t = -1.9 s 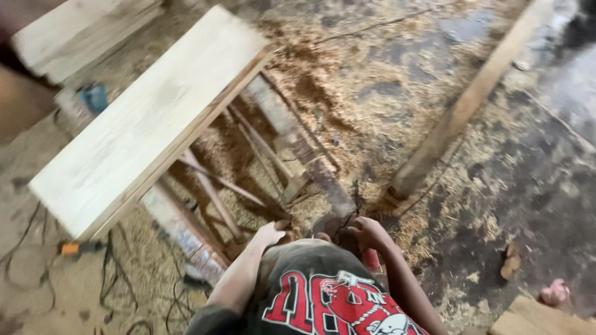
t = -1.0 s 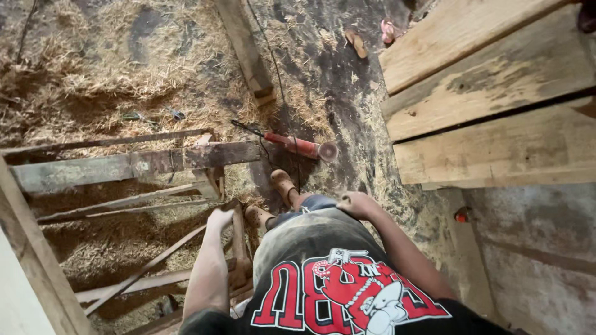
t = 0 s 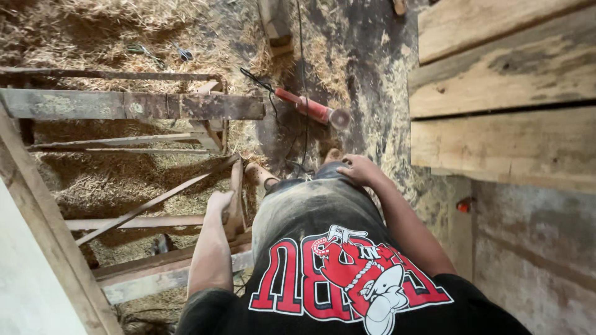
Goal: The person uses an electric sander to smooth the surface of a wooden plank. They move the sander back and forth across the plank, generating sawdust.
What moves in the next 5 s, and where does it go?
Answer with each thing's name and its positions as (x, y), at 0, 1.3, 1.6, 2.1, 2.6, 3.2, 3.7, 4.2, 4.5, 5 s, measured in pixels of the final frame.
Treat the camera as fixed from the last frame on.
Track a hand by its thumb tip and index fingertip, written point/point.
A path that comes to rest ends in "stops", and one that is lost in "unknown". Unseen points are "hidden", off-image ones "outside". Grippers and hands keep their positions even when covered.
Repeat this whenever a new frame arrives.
wide light wooden plank with a knot: (508, 146) (508, 146) (508, 146) (508, 146) (508, 146) (508, 146) (428, 75) (447, 100) (446, 100) (401, 71)
long black power cable: (303, 61) (302, 50) (307, 54) (265, 29) hidden hidden hidden hidden hidden hidden
left hand: (240, 186)/(226, 194) (299, 101)/(289, 99) (309, 88)/(306, 95) (256, 86)/(239, 72) (247, 151)/(241, 141) (298, 139)/(298, 136) (299, 154)/(292, 145) (364, 143)/(359, 131) (389, 124)/(377, 115) (376, 98)/(365, 92)
right hand: (339, 170)/(344, 163) (300, 142)/(298, 145) (298, 149)/(296, 152) (301, 166)/(299, 168) (345, 181)/(347, 186) (436, 113)/(445, 110) (385, 87)/(395, 72) (408, 138)/(427, 127) (439, 149)/(437, 147) (386, 130)/(376, 137)

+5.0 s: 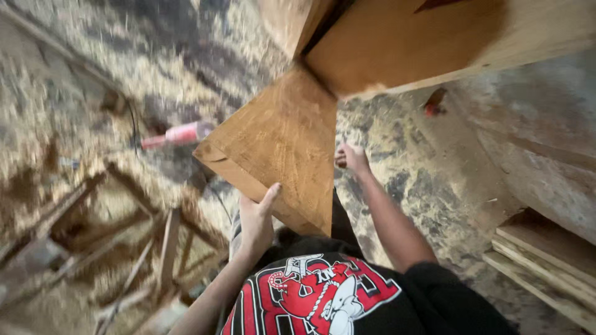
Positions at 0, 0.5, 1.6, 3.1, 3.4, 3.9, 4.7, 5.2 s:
wide light wooden plank with a knot: (284, 144) (275, 137) (264, 212) outside (124, 313) (131, 317) (157, 303) (163, 303)
left hand: (276, 187)/(266, 171) (259, 171)/(246, 158) (247, 265)/(237, 240) outside (193, 316)/(187, 328) (201, 279)/(196, 292) (223, 277)/(214, 291) (219, 278)/(193, 285)
right hand: (345, 139)/(339, 150) (338, 129)/(330, 137) (367, 156)/(353, 158) (138, 238)/(154, 218) (158, 221)/(182, 207) (153, 257)/(131, 243) (187, 244)/(182, 227) (183, 247)/(193, 234)

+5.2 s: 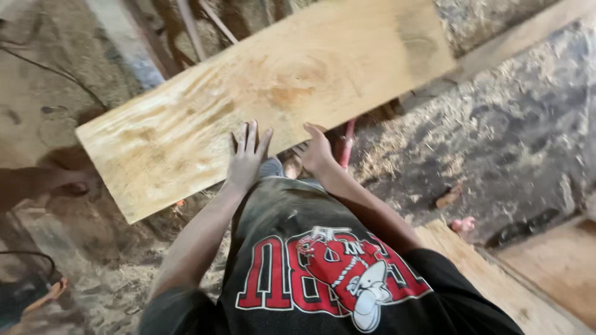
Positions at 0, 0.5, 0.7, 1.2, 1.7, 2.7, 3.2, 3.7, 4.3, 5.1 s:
wide light wooden plank with a knot: (268, 98) (210, 31) (182, 10) outside outside (272, 117) (273, 134) (89, 51) stops
left hand: (261, 153)/(267, 128) (175, 62)/(186, 30) outside unknown
right hand: (305, 127)/(301, 125) (324, 80)/(309, 61) (331, 82)/(317, 70) (321, 67)/(308, 65) (330, 78)/(316, 79) (332, 119)/(314, 110) (331, 158)/(320, 157) (301, 153)/(289, 151) (300, 207)/(303, 206) (293, 204)/(290, 203)

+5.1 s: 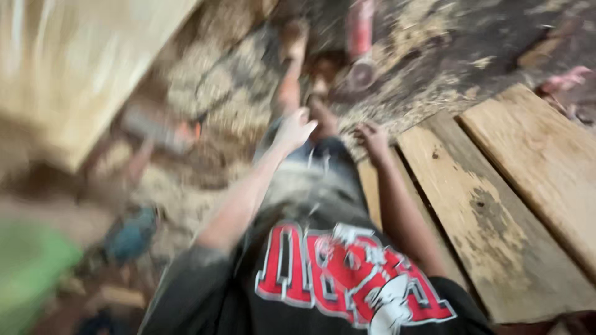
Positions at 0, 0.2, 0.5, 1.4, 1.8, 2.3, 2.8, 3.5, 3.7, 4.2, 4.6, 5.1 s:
red electric disc sander: (360, 33) (360, 33) (360, 33) (363, 38) (337, 52) (337, 51) (358, 84) (357, 78) (355, 75) (394, 60) (405, 57) (376, 83)
long black power cable: hidden (251, 22) (251, 22) (251, 22) (295, 23) outside (226, 23) stops
left hand: (316, 120)/(308, 106) (309, 113)/(301, 102) (319, 49)/(313, 37) (342, 29)/(341, 26) (351, 6)/outside outside (367, 78)/(363, 87) (349, 124)/(343, 123) (361, 123)/(360, 121) (331, 138)/(331, 140) (264, 108)/(255, 109) (246, 151)/(251, 155)
right hand: (359, 128)/(356, 128) (345, 126)/(341, 125) (319, 115)/(315, 116) (344, 33)/(339, 29) (321, 52)/(324, 55) (331, 53)/(331, 51) (352, 97)/(353, 98) (338, 92)/(350, 97) (352, 99)/(352, 101) (405, 81)/(403, 81) (406, 76)/(408, 74) (382, 91)/(386, 90)

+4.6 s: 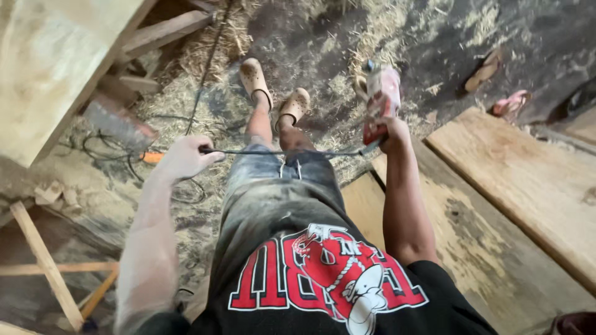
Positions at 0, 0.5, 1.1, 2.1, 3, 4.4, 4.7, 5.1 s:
red electric disc sander: (381, 98) (346, 126) (367, 132) (408, 111) (394, 20) outside outside (303, 14)
left hand: (220, 157)/(209, 157) (204, 192)/(210, 195) (280, 128)/(280, 121) (363, 56)/(349, 14) outside outside outside (239, 20)/(240, 26)
right hand: (382, 119)/(384, 117) (356, 135)/(360, 135) (388, 175)/(388, 168) (429, 233)/(437, 195) (409, 118)/(421, 105) (457, 111)/(456, 111) (436, 109)/(440, 114) (391, 105)/(397, 95)

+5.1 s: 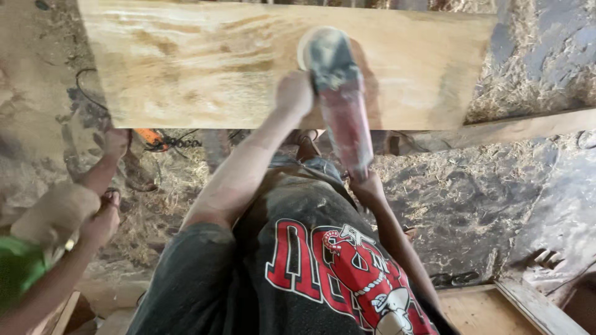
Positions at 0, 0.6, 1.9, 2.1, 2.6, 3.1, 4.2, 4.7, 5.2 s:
red electric disc sander: (342, 107) (293, 109) (420, 115) (397, 112) (355, 91) (286, 106) (399, 119) (426, 122) (387, 101)
left hand: (314, 85)/(310, 87) (269, 91)/(260, 93) (401, 71)/(400, 75) (377, 73)/(374, 74) (324, 62)/(321, 63) (263, 90)/(250, 91) (381, 84)/(380, 88) (410, 82)/(408, 85) (370, 65)/(365, 67)
right hand: (352, 183)/(356, 180) (328, 177)/(334, 170) (393, 188)/(392, 187) (377, 184)/(379, 187) (356, 172)/(359, 167) (324, 172)/(333, 162) (385, 195)/(387, 198) (395, 194)/(398, 197) (372, 180)/(375, 182)

